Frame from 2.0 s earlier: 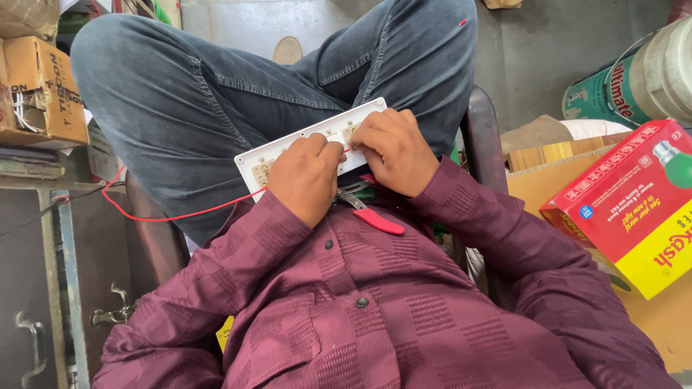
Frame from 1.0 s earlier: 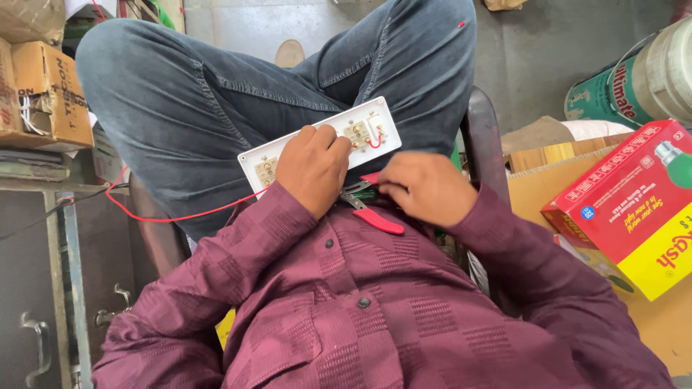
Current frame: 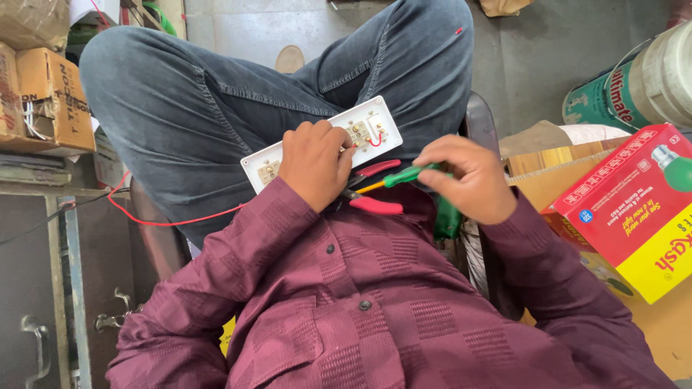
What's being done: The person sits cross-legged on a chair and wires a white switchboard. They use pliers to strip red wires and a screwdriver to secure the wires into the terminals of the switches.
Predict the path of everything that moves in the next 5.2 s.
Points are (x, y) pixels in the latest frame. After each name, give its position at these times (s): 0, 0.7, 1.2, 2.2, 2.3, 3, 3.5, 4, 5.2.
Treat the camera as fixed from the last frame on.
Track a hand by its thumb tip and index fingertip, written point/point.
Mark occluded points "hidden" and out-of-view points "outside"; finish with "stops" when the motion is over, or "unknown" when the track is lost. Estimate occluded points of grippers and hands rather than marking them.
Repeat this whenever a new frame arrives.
green-handled screwdriver: (391, 180) (400, 126) (389, 125) (374, 138) (363, 142) (369, 141) (372, 138) (361, 140) (313, 223)
left hand: (350, 152)/(347, 146) (356, 149)/(359, 142) (354, 150)/(360, 140) (353, 148)/(360, 142) (353, 148)/(360, 141) (352, 148)/(359, 142) (351, 150)/(360, 142) (350, 151)/(357, 141) (306, 193)/(303, 168)
right hand: (423, 176)/(420, 163) (432, 109)/(430, 103) (439, 109)/(418, 110) (384, 138)/(374, 118) (395, 152)/(375, 140) (398, 153)/(391, 140) (398, 142)/(391, 132) (392, 150)/(388, 143) (348, 229)/(336, 218)

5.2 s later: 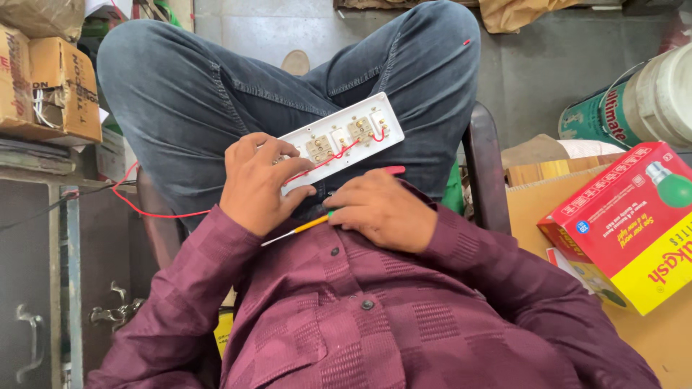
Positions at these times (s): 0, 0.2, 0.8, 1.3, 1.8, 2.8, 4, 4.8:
red-handled pliers: (391, 172) (365, 198) (397, 216) (363, 192) (339, 190) (354, 190) (391, 175) (397, 151)
green-handled screwdriver: (318, 221) (326, 204) stops
long red wire: (175, 216) (178, 216) (179, 217) (178, 217) (179, 217) (185, 224) (182, 208) (191, 210)
left hand: (311, 192)/(310, 167) (316, 186)/(310, 169) (315, 169)/(310, 165) (306, 169)/(300, 163) (307, 169)/(300, 163) (321, 183)/(326, 175) (330, 165)/(324, 158) (364, 142)/(367, 141)
right hand: (351, 229)/(341, 218) (375, 231)/(362, 198) (408, 240)/(378, 208) (382, 215)/(346, 184) (348, 206)/(328, 193) (367, 215)/(344, 160) (406, 212)/(374, 140) (411, 170)/(393, 132)

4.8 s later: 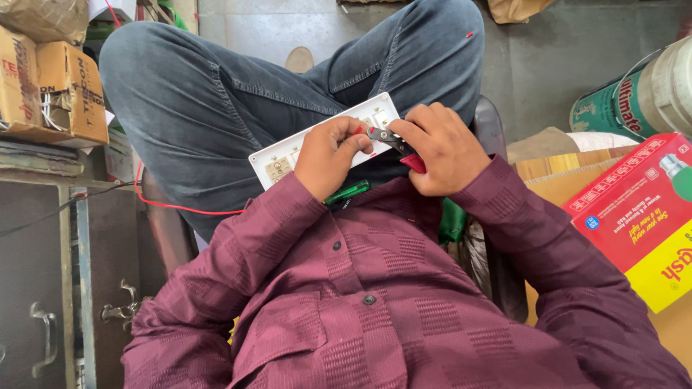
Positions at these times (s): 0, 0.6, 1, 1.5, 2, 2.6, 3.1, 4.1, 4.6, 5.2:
red-handled pliers: (399, 147) (396, 154) (375, 208) stops
long red wire: (195, 210) (195, 210) (194, 206) (198, 205) (181, 209) (184, 212) (174, 211) (191, 213) stops
left hand: (366, 138)/(369, 137) (366, 134)/(350, 124) (353, 136)/(361, 131) (353, 148)/(348, 149) (326, 132)/(327, 125) (323, 145)/(319, 140) (316, 148)/(322, 119) (329, 146)/(322, 144) (327, 150)/(325, 145) (317, 162)/(317, 152)
right hand: (413, 166)/(394, 127) (402, 184)/(392, 142) (373, 184)/(364, 156) (364, 169)/(372, 170) (352, 131)/(351, 124) (337, 143)/(340, 135) (341, 142)/(341, 136) (341, 148)/(338, 139) (339, 147)/(338, 139) (339, 165)/(342, 158)

